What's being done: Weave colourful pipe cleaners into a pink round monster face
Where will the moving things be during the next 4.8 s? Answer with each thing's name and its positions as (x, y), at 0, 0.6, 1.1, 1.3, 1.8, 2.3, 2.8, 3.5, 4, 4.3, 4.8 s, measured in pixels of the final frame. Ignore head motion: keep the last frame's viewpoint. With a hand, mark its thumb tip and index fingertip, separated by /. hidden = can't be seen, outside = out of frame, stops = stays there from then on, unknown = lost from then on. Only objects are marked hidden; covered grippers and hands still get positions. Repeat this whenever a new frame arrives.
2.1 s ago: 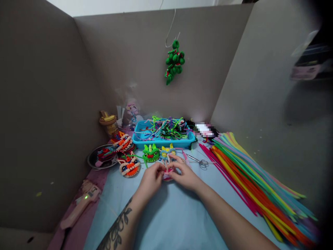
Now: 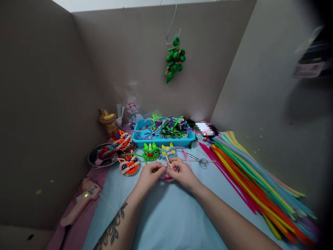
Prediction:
pink round pipe-cleaner monster face: (167, 175) (168, 175) (165, 176) (165, 178) (166, 163) (165, 161) (165, 163) (167, 166) (168, 167) (168, 167) (166, 161)
left hand: (166, 168)/(166, 173) (167, 172)/(165, 171) (165, 175)/(165, 171) (165, 173)/(165, 166) (166, 169)/(168, 168) (163, 167)/(166, 167) (165, 167)/(168, 168) (163, 166)/(166, 169) (164, 166)/(166, 169) (163, 166)/(166, 169) (167, 170)/(170, 165)
right hand: (167, 170)/(172, 173) (166, 172)/(168, 173) (166, 176)/(169, 179) (167, 176)/(169, 178) (169, 166)/(168, 169) (170, 165)/(167, 167) (170, 163)/(169, 165) (170, 164)/(171, 165) (172, 165)/(168, 168) (169, 167)/(169, 169) (170, 165)/(171, 169)

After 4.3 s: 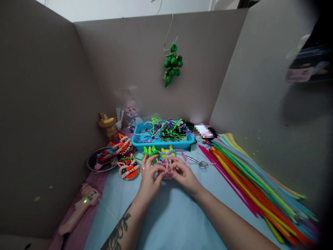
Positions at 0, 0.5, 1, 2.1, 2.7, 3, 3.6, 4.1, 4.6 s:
pink round pipe-cleaner monster face: (168, 170) (165, 165) (166, 167) (164, 168) (166, 171) (165, 171) (165, 176) (168, 173) (169, 178)
left hand: (163, 170)/(166, 172) (167, 174)/(170, 169) (167, 173)/(171, 172) (166, 173)/(165, 171) (164, 179)/(164, 178) (164, 178)/(163, 177) (160, 175)/(163, 174) (161, 169)/(161, 165) (164, 172)/(164, 178)
right hand: (169, 171)/(169, 173) (169, 169)/(171, 173) (168, 172)/(171, 174) (166, 170)/(165, 170) (167, 171)/(172, 177) (166, 174)/(169, 177) (166, 178)/(170, 181) (172, 170)/(174, 175) (171, 172)/(175, 176)

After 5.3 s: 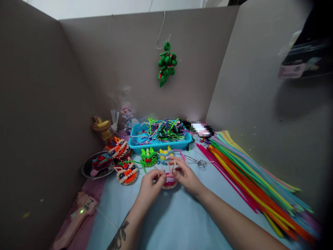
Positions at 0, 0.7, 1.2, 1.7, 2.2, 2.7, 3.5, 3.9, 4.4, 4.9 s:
pink round pipe-cleaner monster face: (170, 181) (167, 172) (169, 174) (165, 173) (164, 170) (157, 163) (168, 167) (175, 175) (143, 158) (142, 159)
long lilac pipe cleaner: hidden hidden hidden hidden (309, 113) (194, 158) (184, 164) (178, 154) (187, 164) (185, 175)
left hand: (165, 175)/(166, 180) (167, 178)/(169, 180) (170, 179)/(171, 181) (167, 177)/(169, 179) (157, 167)/(156, 168) (151, 164)/(151, 161) (160, 173)/(165, 162) (163, 176)/(176, 182) (139, 165)/(141, 160) (141, 162)/(141, 161)
right hand: (173, 171)/(170, 166) (240, 162)/(236, 161) (251, 160)/(245, 158) (248, 156)/(248, 160) (282, 129)/(274, 131) (188, 149)/(184, 149) (173, 163)/(174, 166) (178, 168)/(180, 169) (192, 170)/(191, 171) (169, 174)/(166, 170)

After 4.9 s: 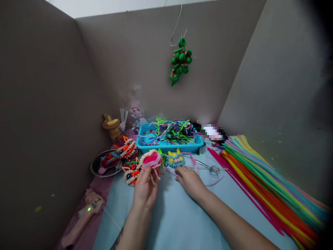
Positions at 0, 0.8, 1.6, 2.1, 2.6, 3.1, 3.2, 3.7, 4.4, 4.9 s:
pink round pipe-cleaner monster face: (151, 160) (165, 166) (166, 168) stops
long lilac pipe cleaner: (195, 181) (202, 193) (205, 202) (202, 202) (200, 204) (205, 207) (207, 207) (204, 206) (199, 207) (195, 206)
left hand: (150, 164)/(150, 162) (170, 173)/(167, 169) (175, 174)/(170, 169) (174, 174)/(168, 166) (175, 175)/(170, 166) (177, 175)/(170, 164) (176, 175)/(169, 166) (176, 176)/(171, 168) (177, 175)/(170, 165) (175, 175)/(170, 170)
right hand: (178, 177)/(175, 173) (179, 178)/(175, 175) (175, 178)/(176, 180) (174, 179)/(175, 181) (177, 175)/(178, 181) (178, 174)/(180, 177) (179, 176)/(178, 175) (177, 178)/(174, 178) (176, 177)/(180, 175) (176, 177)/(179, 177)

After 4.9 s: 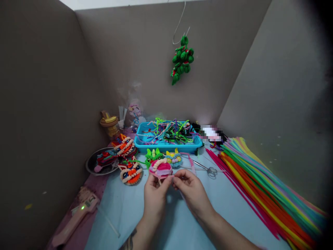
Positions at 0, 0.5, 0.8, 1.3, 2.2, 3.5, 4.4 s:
long lilac pipe cleaner: (190, 207) (202, 201) (203, 208) (190, 213) (189, 221) (181, 188) (181, 187)
right hand: (173, 177)/(175, 177) (179, 173)/(176, 174) (174, 176)/(174, 174) (170, 180)/(172, 180) (171, 180)/(171, 186) (171, 178)/(172, 187) (171, 177)/(174, 182)

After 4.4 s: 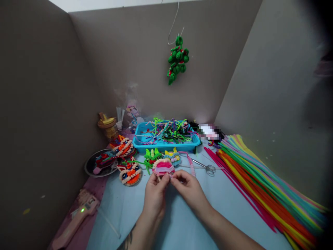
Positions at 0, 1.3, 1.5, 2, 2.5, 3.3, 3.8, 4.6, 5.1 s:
pink round pipe-cleaner monster face: (163, 167) (162, 168) (162, 168) (164, 169) (164, 168) (165, 169) (163, 166) (161, 162) (177, 163)
long lilac pipe cleaner: (180, 186) (204, 211) (204, 211) (205, 211) (200, 204) (203, 202) (202, 201) (197, 178) (212, 177)
left hand: (170, 173)/(167, 169) (170, 174)/(166, 169) (170, 175)/(166, 170) (171, 175)/(168, 173) (168, 173)/(166, 175) (169, 173)/(168, 176) (167, 173)/(166, 175) (161, 171)/(161, 167) (176, 179)/(172, 169)
right hand: (170, 176)/(172, 181) (174, 179)/(169, 176) (173, 178)/(169, 175) (174, 177)/(171, 174) (175, 177)/(171, 176) (176, 177)/(171, 177) (176, 175)/(175, 181) (171, 178)/(168, 174) (179, 172)/(178, 172)

